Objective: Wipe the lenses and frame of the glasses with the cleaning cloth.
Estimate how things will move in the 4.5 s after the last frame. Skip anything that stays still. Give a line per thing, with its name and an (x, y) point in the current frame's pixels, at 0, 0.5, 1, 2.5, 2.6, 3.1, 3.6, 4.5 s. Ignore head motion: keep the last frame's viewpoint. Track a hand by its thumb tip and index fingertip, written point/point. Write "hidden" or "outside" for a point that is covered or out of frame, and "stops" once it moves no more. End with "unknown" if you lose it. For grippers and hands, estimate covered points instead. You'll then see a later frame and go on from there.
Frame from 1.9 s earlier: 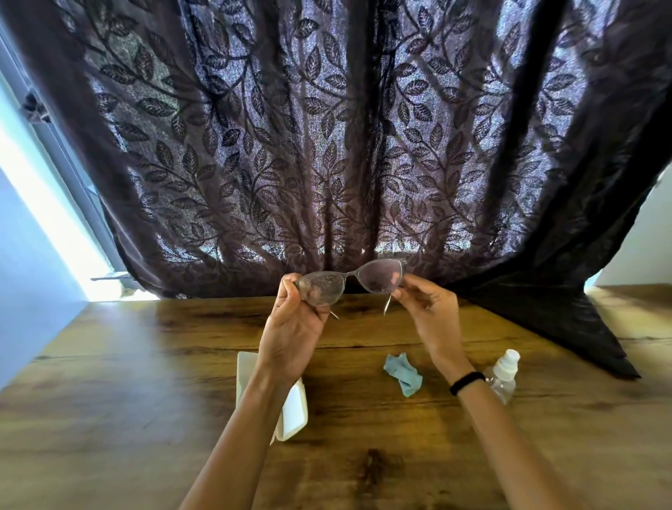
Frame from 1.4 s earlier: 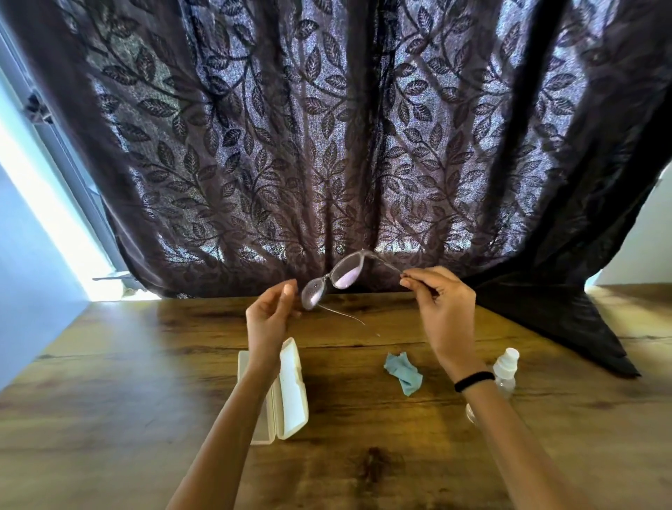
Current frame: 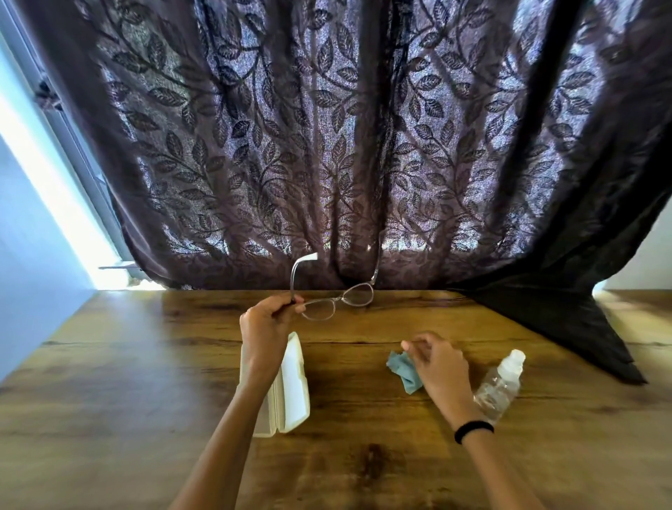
clear-framed glasses: (337, 299) (348, 300) (340, 288) (356, 282) stops
light blue cleaning cloth: (403, 371) (397, 350) (355, 303) (343, 291) (344, 292) (342, 288) (333, 312) (394, 281)
left hand: (301, 307)/(307, 298) (308, 307)/(313, 297) (319, 302)/(323, 287) (308, 295)/(316, 278) (312, 294)/(318, 277) (309, 290)/(310, 276) (300, 289)/(306, 274) (310, 287)/(308, 272)
right hand: (402, 340)/(411, 342) (398, 339)/(399, 325) (356, 295)/(356, 280) (345, 311)/(351, 284) (341, 313)/(345, 281) (349, 308)/(347, 280) (339, 311)/(333, 285) (409, 295)/(397, 267)

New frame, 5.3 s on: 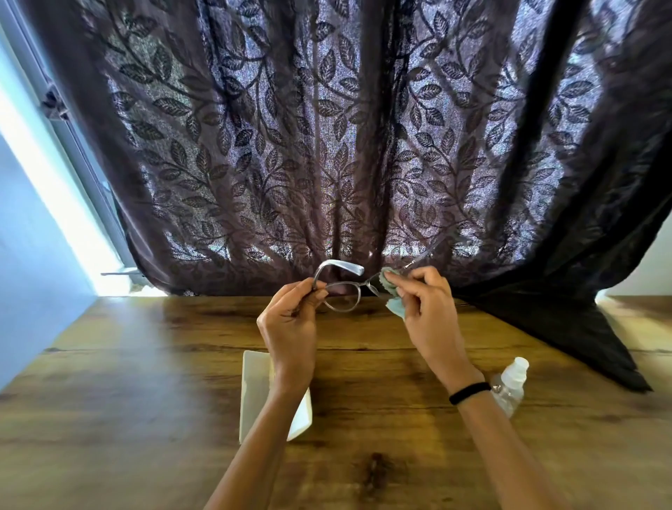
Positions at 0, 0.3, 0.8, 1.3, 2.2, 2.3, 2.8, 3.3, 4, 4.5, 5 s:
clear-framed glasses: (360, 285) (355, 288) (354, 288) (353, 290) (374, 320) (381, 332) (397, 355) (368, 324) (363, 316) (354, 307) (346, 306)
light blue cleaning cloth: (392, 291) (379, 300) (373, 303) (423, 290) (418, 287) (414, 290) (408, 295) (403, 299) (357, 295) (361, 299) (395, 304)
left hand: (319, 291)/(319, 277) (315, 293)/(313, 276) (310, 293)/(307, 274) (304, 293)/(301, 278) (317, 318)/(322, 292) (339, 335)/(348, 302) (396, 358)/(392, 335) (360, 323)/(358, 302) (335, 310)/(349, 295) (326, 306)/(333, 302) (322, 304)/(325, 296)
right hand: (403, 290)/(390, 267) (390, 297)/(375, 272) (377, 297)/(364, 272) (435, 279)/(433, 265) (424, 275)/(425, 266) (420, 277)/(419, 270) (414, 280)/(417, 272) (408, 288)/(404, 285) (369, 294)/(361, 284) (370, 297)/(367, 296) (405, 299)/(404, 297)

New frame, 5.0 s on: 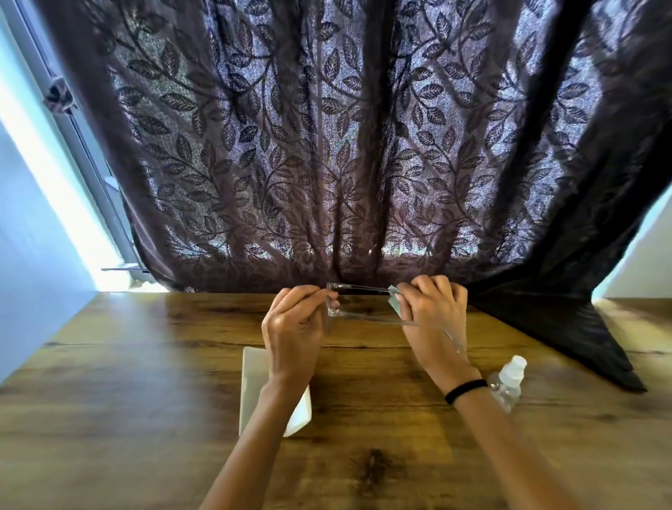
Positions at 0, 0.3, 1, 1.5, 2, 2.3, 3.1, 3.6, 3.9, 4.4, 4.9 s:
clear-framed glasses: (346, 303) (356, 319) (343, 300) (330, 303) (338, 296) (341, 295) (336, 294) (338, 291) (342, 286) (361, 318) (355, 328)
light blue cleaning cloth: (395, 302) (349, 300) (420, 317) (336, 299) (390, 308) (416, 312) (385, 303) (432, 323) (438, 327) (416, 302) (364, 313)
left hand: (323, 301)/(326, 293) (334, 307)/(344, 300) (323, 298)/(326, 287) (331, 296)/(332, 297) (316, 292)/(320, 286) (325, 299)/(328, 287) (314, 296)/(317, 288) (313, 293)/(319, 292) (336, 294)/(333, 288) (369, 329)/(355, 330) (364, 335)/(354, 334)
right hand: (405, 297)/(404, 295) (357, 300)/(355, 294) (424, 304)/(423, 303) (338, 296)/(336, 280) (401, 314)/(398, 295) (417, 319)/(418, 301) (397, 300)/(389, 281) (424, 316)/(431, 303) (435, 314)/(435, 306) (401, 296)/(407, 287) (369, 321)/(360, 302)

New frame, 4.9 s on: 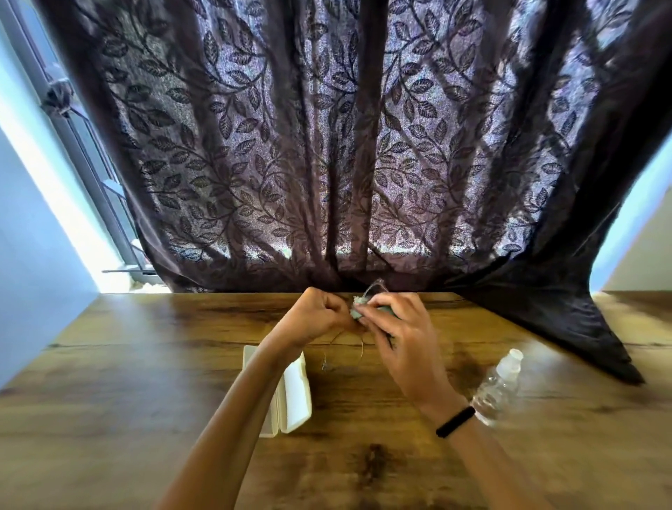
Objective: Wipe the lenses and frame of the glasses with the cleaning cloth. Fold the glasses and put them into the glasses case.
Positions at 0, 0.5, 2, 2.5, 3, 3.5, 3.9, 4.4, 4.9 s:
clear-framed glasses: (354, 324) (359, 314) (344, 307) (352, 327) (373, 341) (371, 340) (371, 338) (372, 342) (375, 345)
light blue cleaning cloth: (361, 308) (370, 306) (414, 391) stops
left hand: (363, 331)/(353, 330) (361, 315)/(361, 315) (343, 308)/(351, 309) (343, 345)/(347, 324) (323, 329)/(329, 326) (331, 327)/(333, 321) (330, 319)/(336, 315) (329, 319)/(336, 314) (347, 336)/(350, 331)
right hand: (367, 317)/(358, 299) (376, 311)/(373, 295) (388, 345)/(380, 345) (401, 330)/(399, 318) (418, 318)/(417, 306) (428, 346)/(407, 331) (418, 335)/(412, 319) (420, 335)/(415, 325) (415, 331)/(411, 326)

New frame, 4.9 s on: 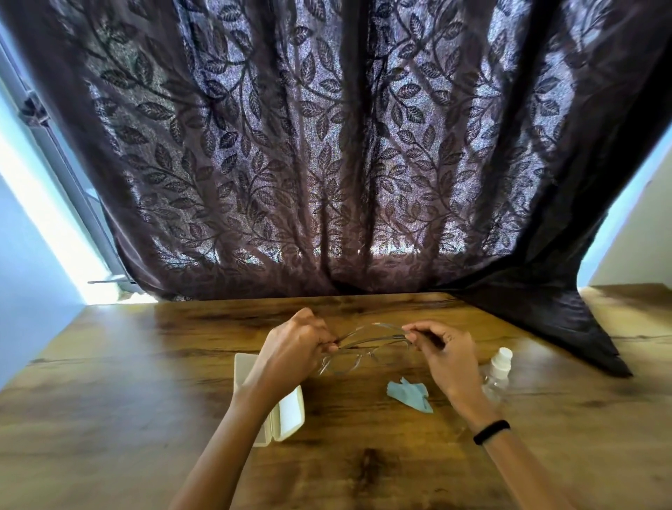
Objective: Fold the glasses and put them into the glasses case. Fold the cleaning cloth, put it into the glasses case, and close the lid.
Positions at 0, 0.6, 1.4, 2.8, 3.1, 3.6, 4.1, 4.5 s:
clear-framed glasses: (366, 348) (366, 355) (300, 369) (289, 378) (292, 380) (293, 384) (290, 382) (274, 386)
translucent white glasses case: (273, 402) (273, 402) (273, 402) (272, 386) (275, 385) (279, 385) (278, 384) (265, 387)
left hand: (338, 340)/(341, 335) (340, 351)/(341, 346) (294, 399)/(307, 398) (291, 420)/(277, 390) (290, 420)/(278, 391) (285, 420)/(276, 392) (284, 408)/(279, 383) (356, 382)/(350, 367)
right hand: (406, 333)/(402, 329) (403, 335)/(400, 328) (320, 317)/(313, 314) (297, 338)/(297, 342) (300, 337)/(298, 343) (306, 344)/(306, 347) (320, 331)/(319, 334) (394, 354)/(392, 358)

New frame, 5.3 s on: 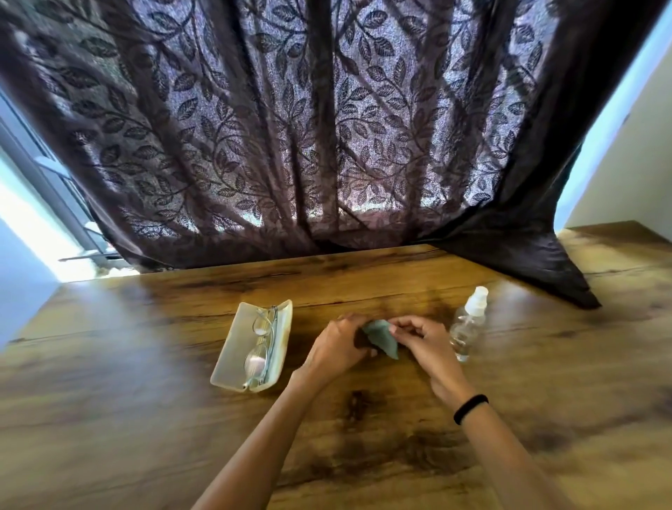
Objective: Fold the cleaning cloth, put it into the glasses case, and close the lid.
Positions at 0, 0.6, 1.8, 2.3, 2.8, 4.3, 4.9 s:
light blue cleaning cloth: (380, 336) (363, 328) (350, 338) (360, 328) (358, 345) (362, 342) (340, 344)
left hand: (375, 348)/(376, 317) (358, 319)/(352, 312) (346, 312)/(344, 309) (364, 325)/(356, 305) (340, 332)/(342, 318) (327, 344)/(338, 340) (247, 333)/(254, 324)
right hand: (389, 326)/(385, 323) (376, 330)/(371, 313) (344, 344)/(353, 319) (374, 310)/(371, 314) (376, 320)/(376, 324) (395, 350)/(387, 345) (308, 308)/(301, 304)

